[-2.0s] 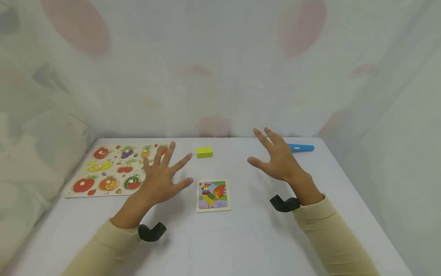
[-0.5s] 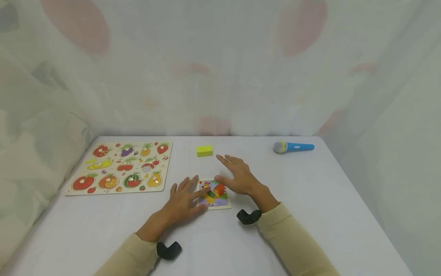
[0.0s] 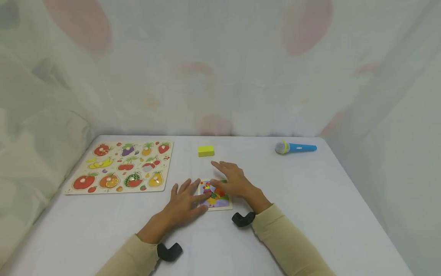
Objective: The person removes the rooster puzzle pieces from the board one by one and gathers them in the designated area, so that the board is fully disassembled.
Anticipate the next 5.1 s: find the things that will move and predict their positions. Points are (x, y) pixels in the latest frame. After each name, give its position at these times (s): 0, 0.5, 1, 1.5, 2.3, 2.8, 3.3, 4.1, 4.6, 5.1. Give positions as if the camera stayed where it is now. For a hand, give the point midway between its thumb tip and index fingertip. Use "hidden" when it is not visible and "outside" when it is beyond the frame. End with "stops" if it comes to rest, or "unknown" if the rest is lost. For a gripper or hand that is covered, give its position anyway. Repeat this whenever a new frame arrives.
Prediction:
rooster head jigsaw piece: (206, 186) (206, 186) (206, 186) (206, 186) (207, 185) (208, 186) (206, 186) (220, 171) (238, 167) (253, 168)
right hand: (206, 172) (202, 178) (200, 183) (200, 187) (202, 186) (200, 185) (199, 185) (216, 171) (235, 167) (250, 168)

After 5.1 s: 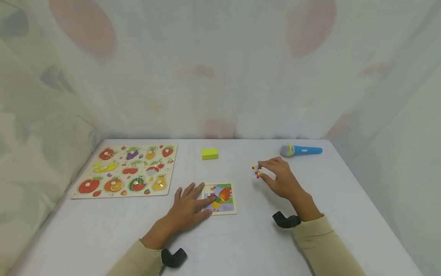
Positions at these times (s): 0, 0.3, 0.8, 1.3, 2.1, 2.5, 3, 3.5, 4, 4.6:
rooster head jigsaw piece: (257, 171) (261, 176) (260, 180) stops
right hand: (254, 171) (258, 175) (257, 179) (259, 177) (244, 163) (225, 167) (214, 175) (210, 183) (210, 191) (210, 190)

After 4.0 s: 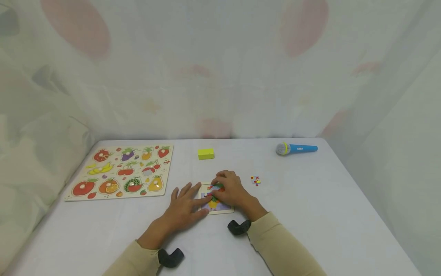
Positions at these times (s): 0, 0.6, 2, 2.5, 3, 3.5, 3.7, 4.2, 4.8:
light blue jigsaw piece: (216, 188) (216, 187) (223, 174) (244, 165) (267, 164) (275, 170) (276, 172) (274, 178) (274, 179)
right hand: (206, 190) (207, 190) (217, 175) (241, 166) (266, 165) (274, 171) (274, 172) (273, 176) (274, 166)

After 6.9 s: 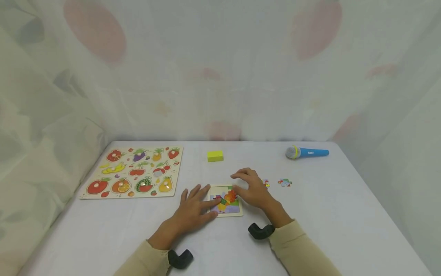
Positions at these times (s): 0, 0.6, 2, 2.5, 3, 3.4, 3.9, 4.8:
green and red jigsaw piece: (232, 190) (232, 190) (232, 190) (233, 190) (234, 188) (243, 181) (257, 177) (281, 172)
right hand: (227, 184) (224, 193) (223, 192) (225, 192) (229, 186) (238, 180) (253, 177) (279, 172)

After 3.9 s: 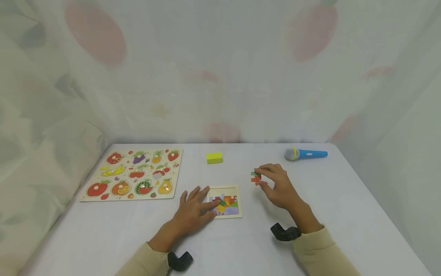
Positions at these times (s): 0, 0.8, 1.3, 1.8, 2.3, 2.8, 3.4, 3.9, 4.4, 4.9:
green and red jigsaw piece: (256, 178) (279, 173) (299, 174) (304, 178) (305, 183) stops
right hand: (252, 178) (278, 173) (298, 173) (303, 176) (305, 181) (302, 172) (276, 167) (252, 168) (234, 174) (222, 181)

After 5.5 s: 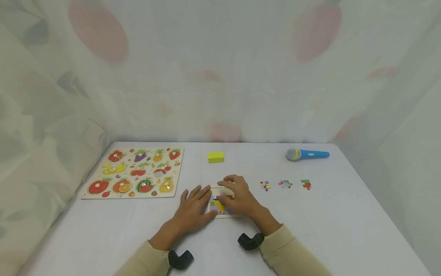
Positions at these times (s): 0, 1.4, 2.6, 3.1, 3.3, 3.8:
right hand: (214, 192) (214, 199) (211, 199) (210, 200) (210, 200) (212, 195)

